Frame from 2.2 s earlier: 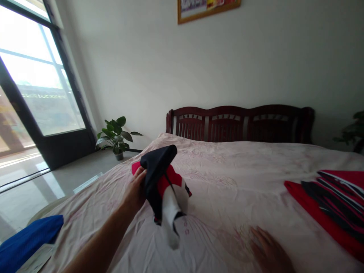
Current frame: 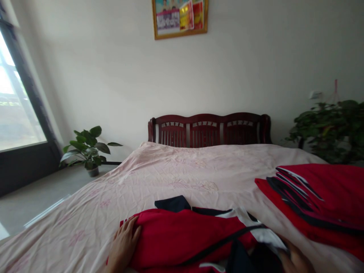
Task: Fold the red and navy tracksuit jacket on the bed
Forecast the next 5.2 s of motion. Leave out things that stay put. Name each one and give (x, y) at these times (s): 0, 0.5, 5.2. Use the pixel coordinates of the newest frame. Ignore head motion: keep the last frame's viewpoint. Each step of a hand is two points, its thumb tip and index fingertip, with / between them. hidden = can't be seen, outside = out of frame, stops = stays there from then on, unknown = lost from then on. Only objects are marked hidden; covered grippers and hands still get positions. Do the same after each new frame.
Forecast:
red and navy tracksuit jacket: (202, 239) (199, 241) (193, 217)
left hand: (137, 227)/(137, 217) (136, 219)/(138, 221) (139, 218)/(135, 217)
right hand: (279, 246)/(273, 235) (267, 220)/(260, 215) (246, 212)/(247, 209)

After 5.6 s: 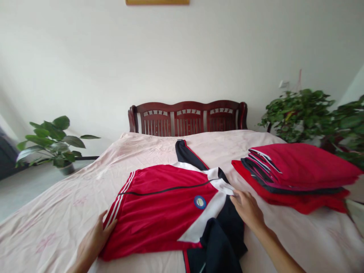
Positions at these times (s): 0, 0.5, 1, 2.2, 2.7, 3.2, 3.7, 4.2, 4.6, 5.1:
red and navy tracksuit jacket: (173, 205) (173, 211) (175, 211) (174, 207) (174, 207) (176, 209) (177, 203) (178, 198) (179, 197) (177, 204)
left hand: (115, 216)/(107, 212) (111, 222)/(107, 216) (128, 212)/(128, 203) (124, 200)/(124, 200) (123, 193)/(121, 198) (127, 192)/(121, 200) (150, 186)/(150, 178) (152, 175)/(151, 174) (147, 176)/(146, 174) (161, 198)/(158, 188)
right hand: (233, 197)/(233, 193) (245, 269)/(229, 249) (232, 220)/(224, 216) (223, 180)/(227, 181) (224, 172)/(228, 178) (221, 179)/(222, 178) (202, 182)/(200, 175) (206, 185)/(205, 178) stops

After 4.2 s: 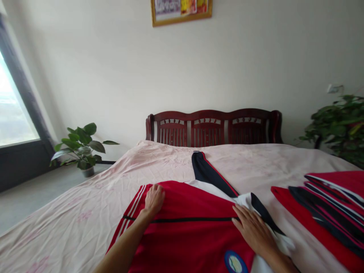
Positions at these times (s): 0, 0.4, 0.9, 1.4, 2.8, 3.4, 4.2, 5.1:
red and navy tracksuit jacket: (195, 231) (196, 229) (193, 241) (193, 254) (191, 256) (186, 257) (187, 259) (188, 264)
left hand: (164, 193)/(163, 191) (157, 193)/(157, 190) (172, 230)/(170, 213) (146, 256)/(149, 233) outside/(155, 248) outside/(154, 247) outside/(93, 267) outside
right hand: (234, 219)/(231, 207) (235, 219)/(232, 207) (235, 217)/(231, 206) (249, 258)/(240, 236) unknown

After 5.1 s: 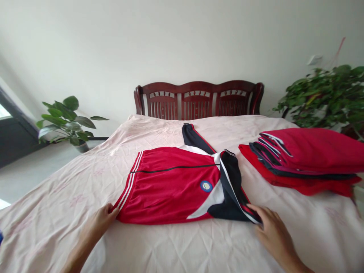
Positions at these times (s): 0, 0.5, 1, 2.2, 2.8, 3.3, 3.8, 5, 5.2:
red and navy tracksuit jacket: (179, 186) (180, 186) (177, 188) (179, 186) (183, 187) (179, 185) (174, 175) (182, 175) (182, 175)
left hand: (119, 207)/(115, 210) (162, 188)/(162, 178) (159, 191)/(158, 180) (149, 181)/(147, 172) (139, 204)/(143, 187) unknown
right hand: (260, 223)/(246, 204) (218, 219)/(208, 211) unknown

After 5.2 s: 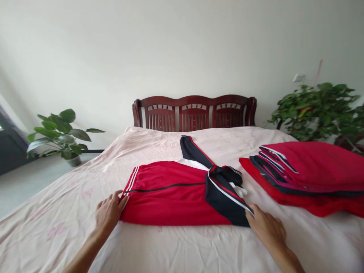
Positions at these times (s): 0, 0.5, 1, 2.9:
left hand: (127, 196)/(125, 194) (147, 218)/(150, 202) (162, 224)/(167, 206) (149, 182)/(148, 172)
right hand: (250, 210)/(251, 208) (234, 205)/(230, 196) (212, 170)/(216, 165) (242, 206)/(234, 199)

